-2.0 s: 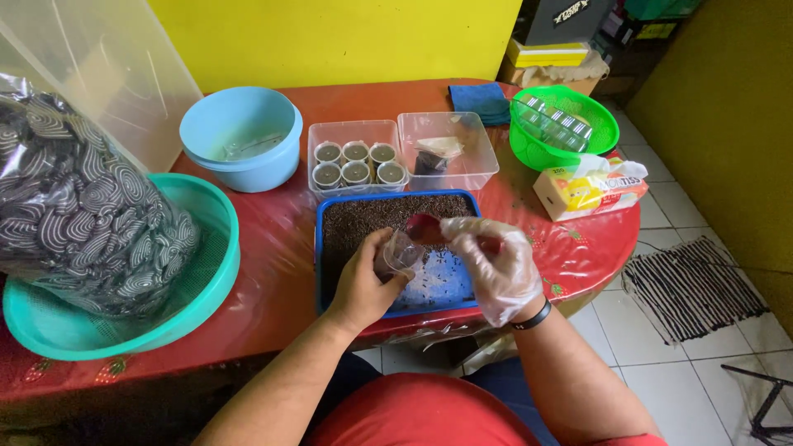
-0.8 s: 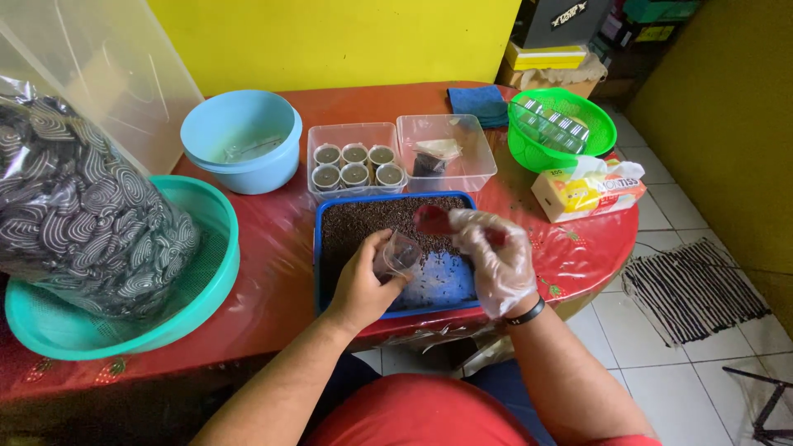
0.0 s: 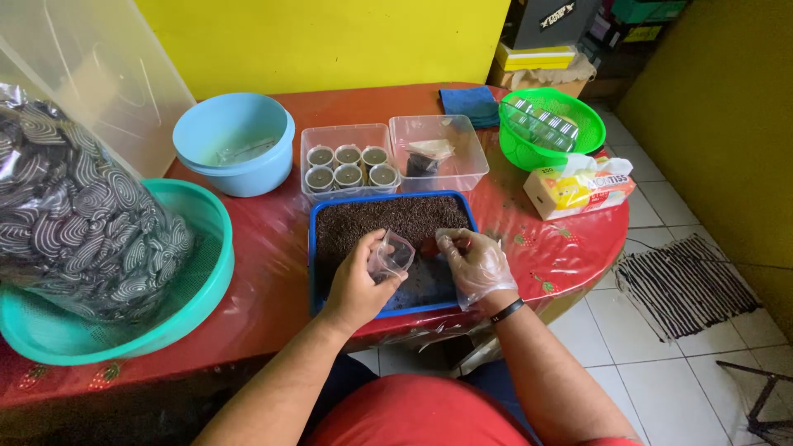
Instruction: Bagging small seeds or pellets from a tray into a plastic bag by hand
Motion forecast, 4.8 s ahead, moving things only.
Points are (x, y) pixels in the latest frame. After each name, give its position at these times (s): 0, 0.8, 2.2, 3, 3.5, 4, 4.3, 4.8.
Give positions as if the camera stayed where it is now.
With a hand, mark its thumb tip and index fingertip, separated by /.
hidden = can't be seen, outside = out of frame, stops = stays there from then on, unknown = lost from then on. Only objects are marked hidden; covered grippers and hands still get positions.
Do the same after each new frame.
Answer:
dark red plastic spoon: (436, 248) (445, 243) (437, 251) (445, 242) (434, 245) (424, 230) (439, 257) (435, 245)
right hand: (439, 239)/(443, 235) (447, 228)/(446, 234) (440, 238)/(444, 239) (457, 228)/(452, 231) (436, 233)/(437, 232) (444, 233)/(439, 228) (446, 239)/(445, 244) (438, 228)/(436, 232)

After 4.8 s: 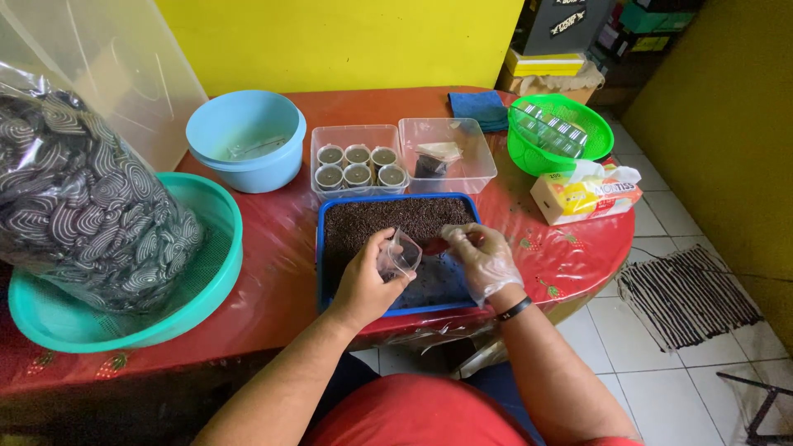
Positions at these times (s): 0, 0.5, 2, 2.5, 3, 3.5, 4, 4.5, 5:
small clear plastic bag: (399, 255) (398, 255) (398, 254) (398, 255) (398, 255) (398, 255) (399, 255) (409, 243) (407, 245)
dark red plastic spoon: (442, 245) (449, 228) (441, 257) (451, 232) (448, 248) (446, 247) (447, 252) (454, 238) (455, 220)
left hand: (409, 277)/(391, 231) (412, 276)/(392, 230) (410, 277)/(392, 232) (408, 277)/(392, 232) (410, 277)/(393, 232) (410, 276)/(392, 231) (409, 277)/(392, 232) (422, 262)/(403, 218) (418, 264)/(400, 220)
right hand: (446, 229)/(443, 233) (462, 219)/(457, 223) (445, 242)/(447, 245) (463, 222)/(456, 223) (449, 237)/(450, 239) (448, 242)/(449, 238) (448, 240)/(446, 242) (456, 228)/(455, 229) (473, 215)/(464, 219)

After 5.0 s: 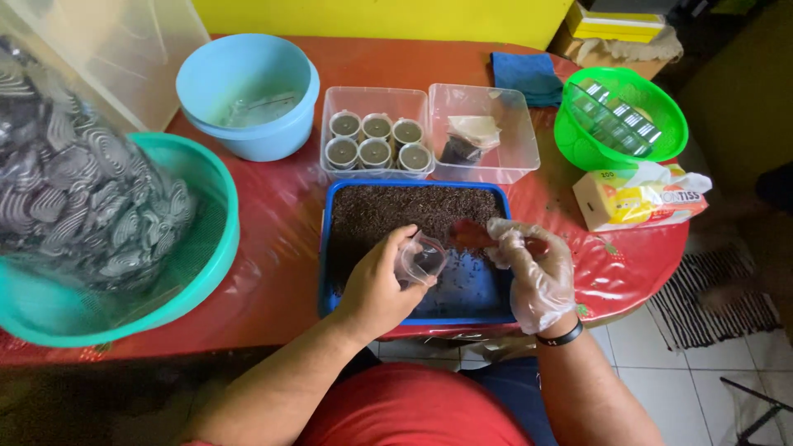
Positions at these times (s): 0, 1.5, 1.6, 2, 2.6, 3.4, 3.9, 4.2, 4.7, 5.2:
dark red plastic spoon: (482, 237) (463, 256) (460, 252) (456, 242) (462, 252) (464, 250) (472, 235) (463, 237) (461, 250) (472, 234)
right hand: (505, 234)/(493, 237) (459, 252)/(461, 250) (465, 238)/(459, 238) (479, 248)/(478, 250) (457, 245)/(454, 246) (472, 238)/(470, 240) (491, 227)/(484, 225) (481, 241)/(483, 239) (458, 238)/(457, 239) (496, 235)/(487, 240)

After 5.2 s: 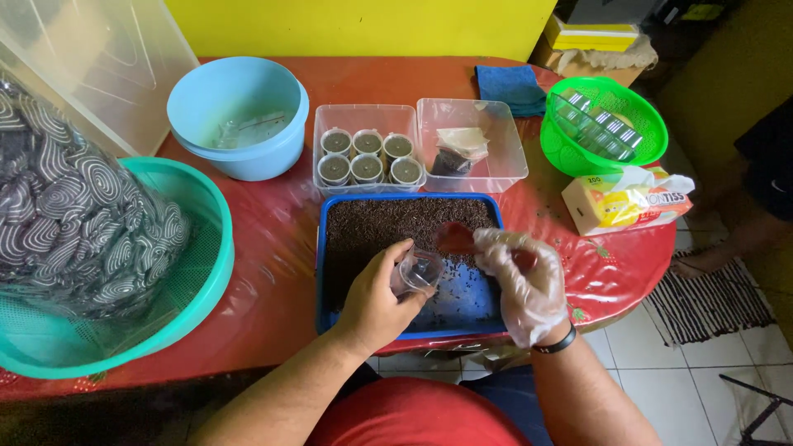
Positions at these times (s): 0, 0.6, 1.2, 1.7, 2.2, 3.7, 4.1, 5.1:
dark red plastic spoon: (468, 242) (460, 259) (458, 251) (459, 259) (473, 239) (480, 259) (470, 290) (481, 271)
right hand: (491, 241)/(483, 247) (461, 250)/(456, 253) (476, 250)/(478, 245) (459, 244)/(457, 250) (497, 243)/(485, 242) (501, 246)/(489, 251) (466, 269)/(462, 272) (492, 256)/(488, 257)

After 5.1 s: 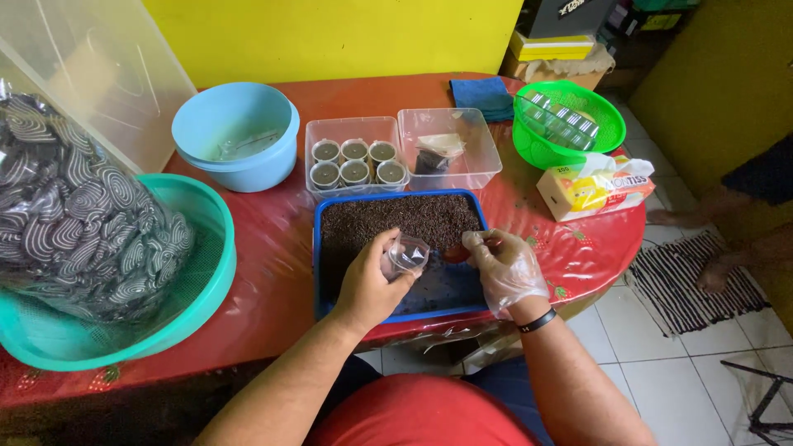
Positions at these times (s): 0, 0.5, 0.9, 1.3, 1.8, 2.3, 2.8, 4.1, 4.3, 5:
dark red plastic spoon: (463, 253) (464, 243) (447, 232) (445, 257) (445, 253) (449, 233) (436, 260) (477, 255) stops
right hand: (471, 238)/(469, 240) (468, 230)/(466, 231) (464, 232)/(457, 233) (446, 244)/(446, 249) (443, 240)/(438, 243) (469, 231)/(460, 242) (438, 243)/(436, 247) (477, 246)/(481, 245) (475, 244)/(475, 244) (482, 237)/(477, 242)

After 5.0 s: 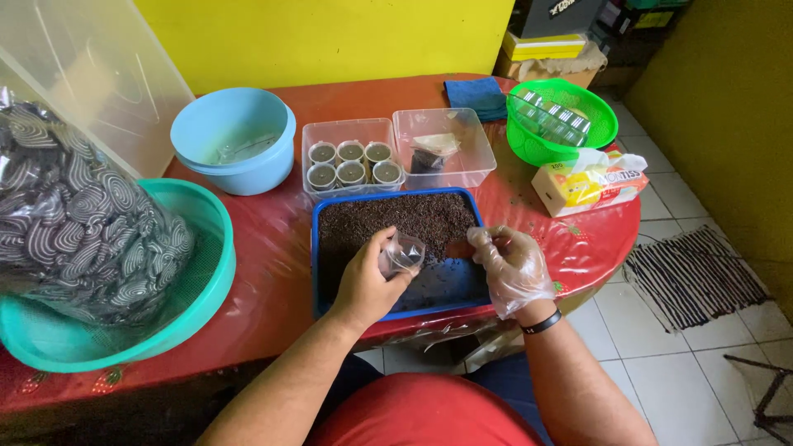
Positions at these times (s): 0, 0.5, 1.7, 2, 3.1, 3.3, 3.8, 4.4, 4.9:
small clear plastic bag: (400, 255) (402, 254) (390, 259) (385, 265) (372, 259) (370, 258) (371, 258) (372, 254) (385, 253)
dark red plastic spoon: (467, 249) (459, 246) (446, 250) (446, 258) (438, 249) (437, 265) (442, 253) stops
left hand: (412, 274)/(392, 231) (414, 274)/(395, 230) (396, 263)/(382, 227) (389, 267)/(374, 233) (385, 264)/(362, 232) (387, 263)/(357, 227) (394, 267)/(356, 224) (392, 262)/(362, 226) (399, 266)/(375, 225)
right hand: (475, 232)/(471, 237) (463, 233)/(462, 238) (452, 234)/(446, 239) (450, 240)/(445, 244) (447, 238)/(442, 236) (445, 245)/(440, 245) (448, 236)/(444, 239) stops

